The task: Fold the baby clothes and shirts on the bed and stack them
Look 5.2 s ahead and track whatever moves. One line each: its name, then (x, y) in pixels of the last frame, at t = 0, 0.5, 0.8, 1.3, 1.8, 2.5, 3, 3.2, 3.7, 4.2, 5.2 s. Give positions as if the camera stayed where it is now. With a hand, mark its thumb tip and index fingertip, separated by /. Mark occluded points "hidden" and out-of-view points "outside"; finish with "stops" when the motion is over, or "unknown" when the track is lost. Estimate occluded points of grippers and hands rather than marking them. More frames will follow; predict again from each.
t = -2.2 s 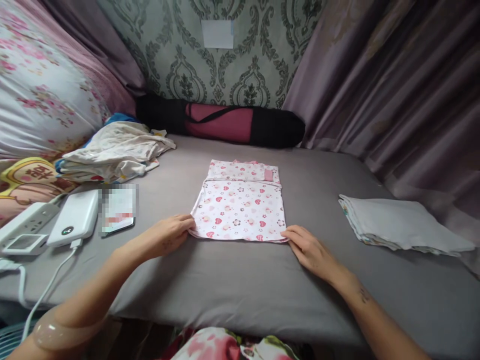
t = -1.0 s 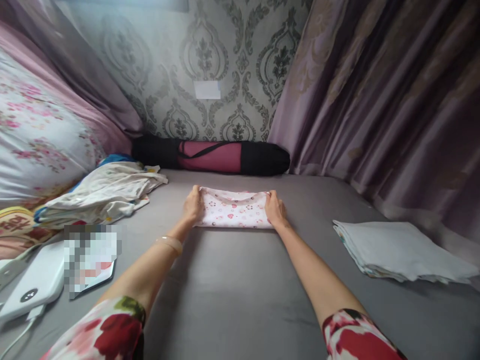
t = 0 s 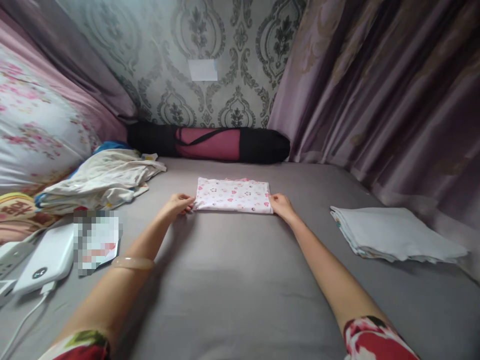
left hand: (198, 198)/(192, 201) (196, 206)/(193, 201) (218, 198)/(220, 191) (231, 204)/(230, 193) (231, 200)/(231, 193) (228, 192)/(228, 185) (223, 192)/(221, 185) (218, 192)/(214, 185) (205, 196)/(203, 188) (201, 197)/(201, 189) (197, 197)/(201, 192)
right hand: (269, 196)/(269, 200) (270, 203)/(272, 200) (239, 195)/(238, 187) (234, 201)/(232, 189) (233, 196)/(232, 189) (233, 193)/(232, 184) (241, 191)/(245, 182) (250, 188)/(253, 181) (257, 191)/(261, 183) (252, 192)/(257, 182) (240, 188)/(242, 181)

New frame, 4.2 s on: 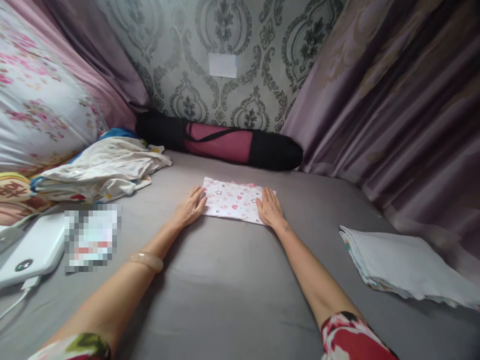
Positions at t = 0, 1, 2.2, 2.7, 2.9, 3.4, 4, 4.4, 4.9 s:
left hand: (205, 199)/(205, 190) (201, 199)/(205, 193) (201, 201)/(204, 193) (200, 199)/(202, 192) (198, 198)/(200, 191) (195, 194)/(198, 189) (196, 193)/(198, 187) (210, 204)/(215, 196) (212, 209)/(216, 201)
right hand: (259, 200)/(264, 190) (246, 194)/(249, 187) (225, 192)/(233, 184) (219, 191)/(226, 184) (218, 191)/(225, 184) (206, 189)/(212, 182) (199, 190)/(203, 182) (223, 191)/(231, 182) (251, 194)/(259, 188)

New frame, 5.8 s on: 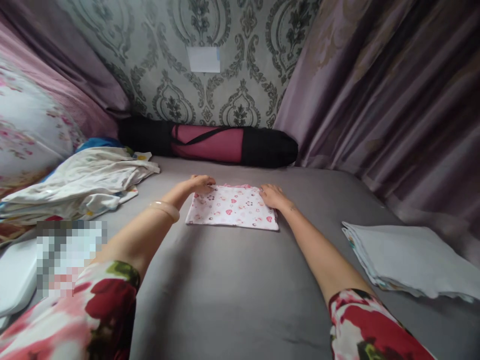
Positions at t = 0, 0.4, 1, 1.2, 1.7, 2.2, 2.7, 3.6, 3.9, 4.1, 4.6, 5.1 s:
white baby shirt with pink heart print and pink collar: (233, 206) (233, 206) (250, 187) (253, 225) (248, 243) stops
right hand: (261, 192)/(260, 190) (262, 197)/(260, 193) (292, 187)/(288, 180) (297, 220)/(285, 214) (296, 258)/(279, 254) (266, 221)/(272, 209) (256, 218)/(259, 206) (229, 220)/(233, 206) (225, 223)/(231, 208) (224, 221)/(229, 208) (206, 223)/(211, 208) (192, 221)/(200, 208)

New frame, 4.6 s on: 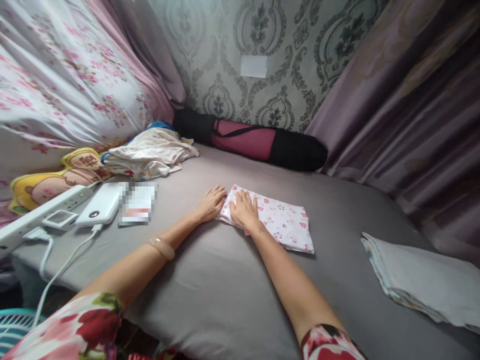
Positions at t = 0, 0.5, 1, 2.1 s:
left hand: (223, 200)/(228, 194) (219, 193)/(223, 189) (246, 201)/(251, 191) (255, 206)/(255, 197)
right hand: (232, 202)/(237, 192) (221, 198)/(227, 190) (257, 201)/(259, 190) (272, 211)/(274, 202)

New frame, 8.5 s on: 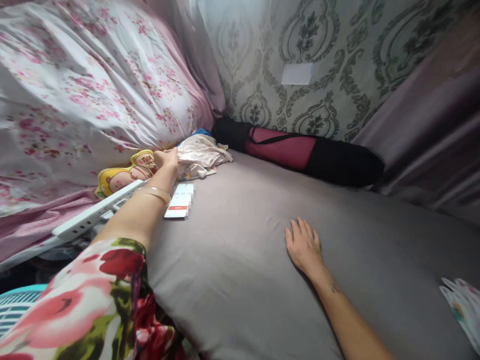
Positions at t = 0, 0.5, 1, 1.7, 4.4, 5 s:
pale pink long-sleeved baby shirt: hidden hidden hidden (318, 235) (354, 184) (336, 184)
right hand: (288, 231)/(292, 222) (288, 231)/(291, 221) (297, 226)/(296, 217) (382, 210)/(369, 212) (426, 154)/(427, 162) (418, 139)/(406, 149)

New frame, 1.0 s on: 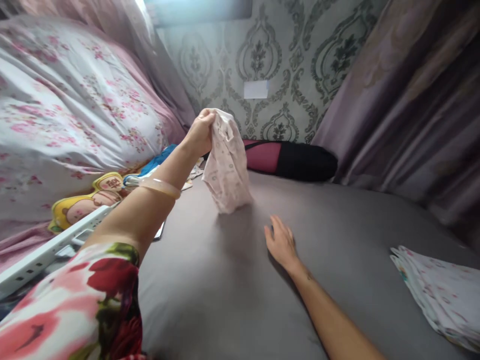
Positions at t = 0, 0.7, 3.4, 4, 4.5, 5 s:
pale pink long-sleeved baby shirt: hidden (278, 230) (300, 181) (289, 183) (284, 186) (270, 264)
right hand: (269, 226)/(270, 217) (317, 199)/(314, 203) (339, 151)/(344, 157) (337, 139)/(334, 147) (380, 165)/(363, 161) (308, 198)/(305, 199)

